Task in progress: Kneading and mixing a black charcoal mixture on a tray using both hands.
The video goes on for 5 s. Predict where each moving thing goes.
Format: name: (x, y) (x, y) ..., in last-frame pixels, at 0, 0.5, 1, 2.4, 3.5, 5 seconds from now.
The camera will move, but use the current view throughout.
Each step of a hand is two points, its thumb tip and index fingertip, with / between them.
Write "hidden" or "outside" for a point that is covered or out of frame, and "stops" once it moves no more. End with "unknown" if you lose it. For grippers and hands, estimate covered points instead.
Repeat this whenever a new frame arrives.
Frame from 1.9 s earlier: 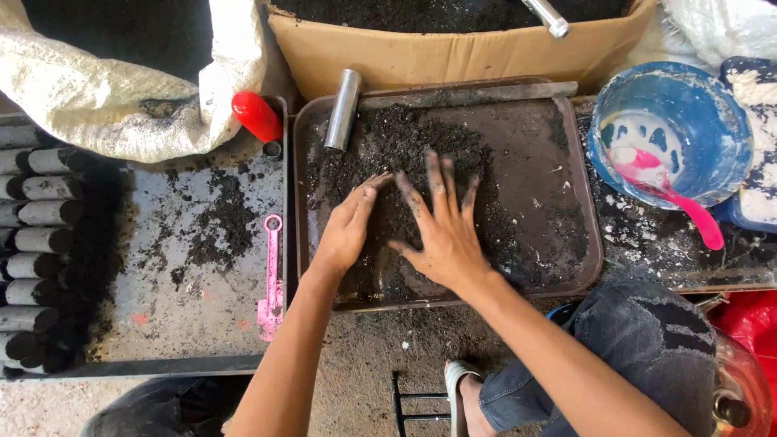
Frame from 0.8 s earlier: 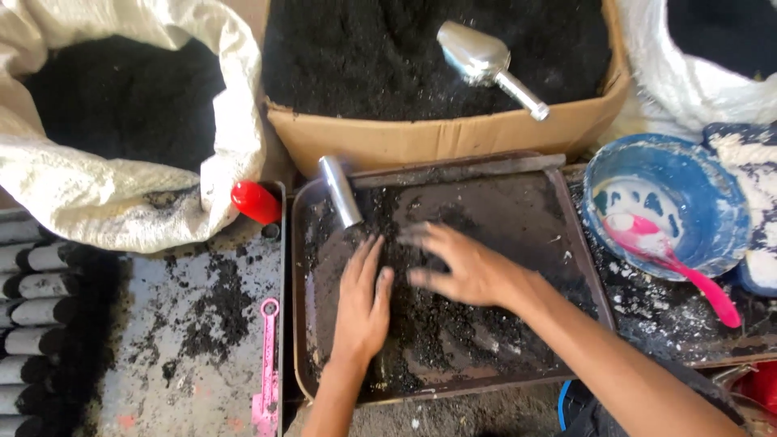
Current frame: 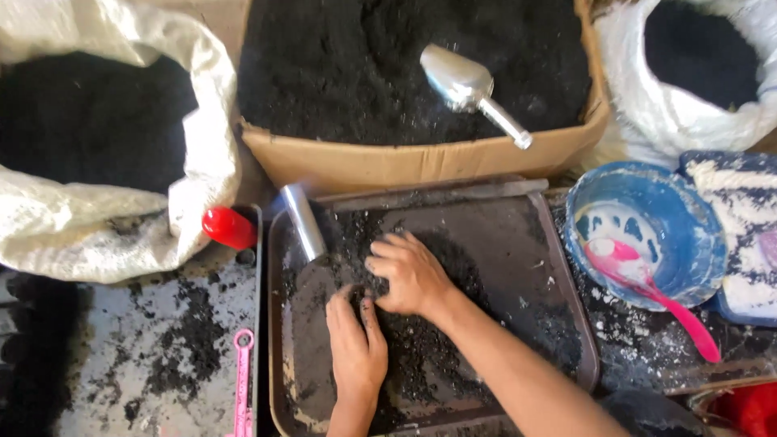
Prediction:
black charcoal mixture: (395, 297) (399, 308) (398, 316) (411, 306) (401, 302) (404, 305)
right hand: (373, 299)/(367, 271) (372, 271)/(378, 251) (422, 316)/(419, 290) (424, 296)/(427, 277) (410, 302)/(409, 272) (392, 311)/(387, 297)

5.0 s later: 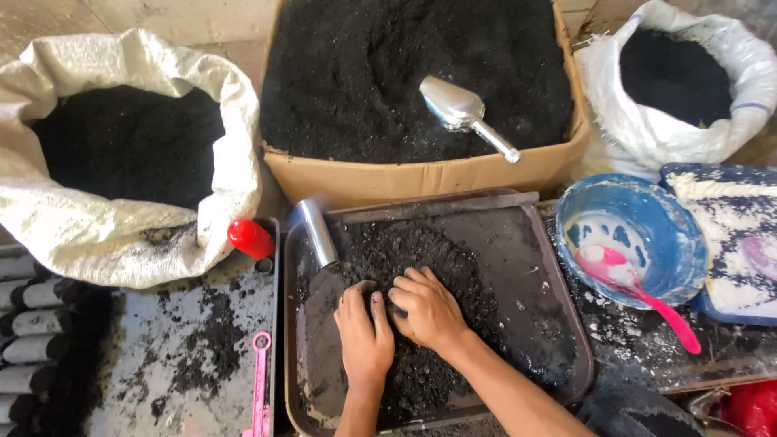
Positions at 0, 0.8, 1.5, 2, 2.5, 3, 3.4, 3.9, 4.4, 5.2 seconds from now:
black charcoal mixture: (407, 303) (400, 300) (409, 304) (399, 295) (401, 303) (399, 303) (393, 311) (397, 296) (390, 294) (398, 303)
left hand: (375, 297)/(375, 290) (369, 295)/(376, 292) (381, 306)/(384, 279) (368, 300)/(374, 277) (379, 299)/(375, 275) (373, 299)/(374, 268) (376, 300)/(380, 274) (369, 298)/(378, 275) (372, 305)/(369, 276) (368, 298)/(367, 281)
right hand: (396, 310)/(392, 297) (379, 253)/(388, 255) (397, 364)/(388, 294) (394, 310)/(384, 290) (425, 354)/(395, 314) (395, 268)/(397, 249) (398, 326)/(404, 317) (388, 310)/(388, 303) (382, 280)/(383, 274) (422, 334)/(416, 313)

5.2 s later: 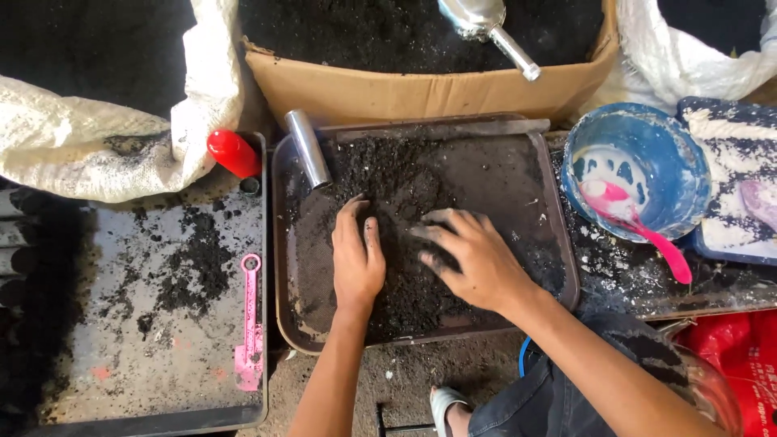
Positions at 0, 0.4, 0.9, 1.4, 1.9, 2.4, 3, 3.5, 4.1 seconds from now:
black charcoal mixture: (398, 225) (390, 218) (380, 217) (381, 212) (379, 217) stops
left hand: (367, 217)/(366, 201) (364, 218)/(365, 203) (353, 220)/(360, 202) (345, 217)/(350, 203) (339, 221)/(348, 204) (334, 224)/(336, 204) (344, 220)/(348, 199) stops
right hand: (422, 255)/(417, 235) (391, 216)/(396, 218) (373, 225)/(376, 212) (365, 213)/(362, 215) (372, 239)/(368, 219) (359, 256)/(358, 247) (388, 246)/(398, 219) (368, 234)/(356, 225) (375, 239)/(374, 218)

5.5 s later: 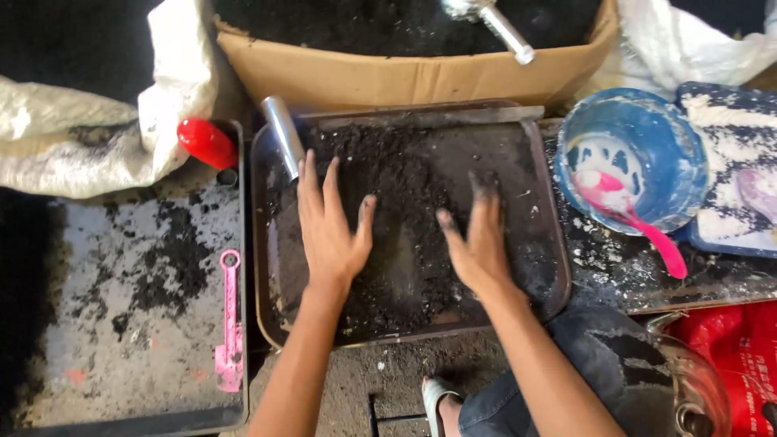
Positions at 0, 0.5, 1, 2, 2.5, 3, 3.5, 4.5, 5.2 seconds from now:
black charcoal mixture: (395, 206) (398, 214) (381, 229) (375, 221) (387, 226) (391, 226) (382, 237) (398, 232) (396, 233)
left hand: (373, 194)/(338, 158) (396, 206)/(389, 187) (391, 243)/(372, 210) (362, 224)/(363, 186) (379, 254)/(370, 216) (353, 243)/(320, 208) (376, 255)/(365, 223) (359, 244)/(332, 213) (362, 244)/(333, 213)
right hand: (440, 215)/(472, 175) (408, 224)/(407, 203) (389, 277)/(385, 213) (375, 205)/(384, 184) (404, 262)/(409, 214) (420, 223)/(453, 177) (383, 266)/(377, 215) (451, 192)/(438, 174) (451, 196)/(439, 177)

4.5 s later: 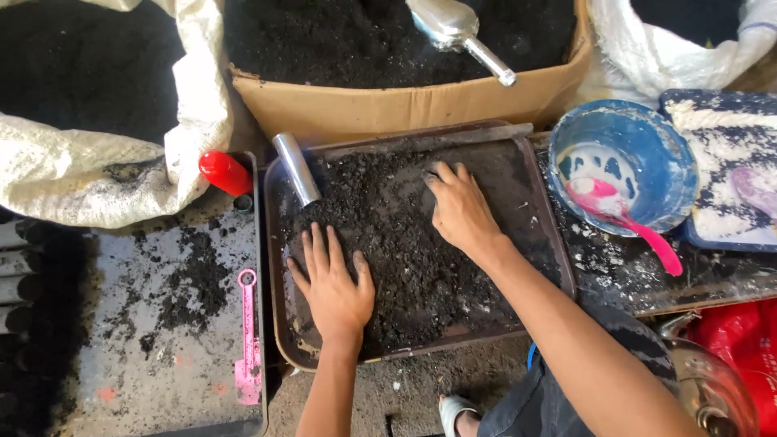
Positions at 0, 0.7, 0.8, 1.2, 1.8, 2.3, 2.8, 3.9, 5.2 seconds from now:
black charcoal mixture: (395, 243) (393, 243) (394, 242) (394, 245) (389, 244) (390, 243) (388, 247) (379, 254) (370, 251)
left hand: (359, 255)/(332, 228) (360, 255)/(334, 227) (361, 255)/(333, 227) (361, 257)/(336, 228) (361, 256)/(335, 227) (359, 255)/(334, 227) (359, 255)/(331, 226) (354, 263)/(326, 232) (351, 257)/(349, 227)
right hand: (443, 202)/(430, 187) (444, 206)/(431, 190) (444, 207)/(430, 193) (439, 211)/(429, 199) (432, 225)/(430, 219) (406, 219)/(401, 217) (420, 233)/(410, 225) (429, 228)/(413, 205) (374, 290)/(373, 234)

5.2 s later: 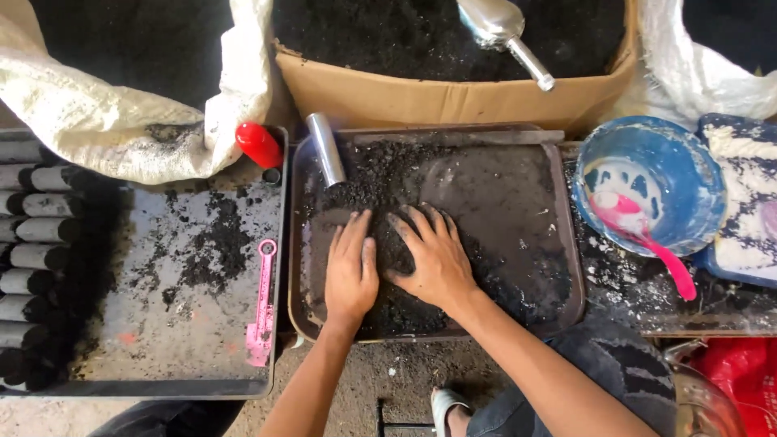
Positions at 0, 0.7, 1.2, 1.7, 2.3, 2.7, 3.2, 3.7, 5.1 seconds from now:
black charcoal mixture: (388, 237) (394, 229) (391, 231) (405, 237) (391, 230) (392, 226) (396, 233) stops
left hand: (369, 239)/(371, 211) (372, 243)/(369, 219) (366, 239)/(365, 219) stops
right hand: (387, 275)/(392, 221) (384, 229)/(385, 202) (387, 213)/(392, 187) (436, 256)/(437, 229) (383, 225)/(389, 220) (368, 220)/(381, 220) (368, 193)/(379, 193) (417, 240)/(426, 238) (401, 216)/(403, 201)

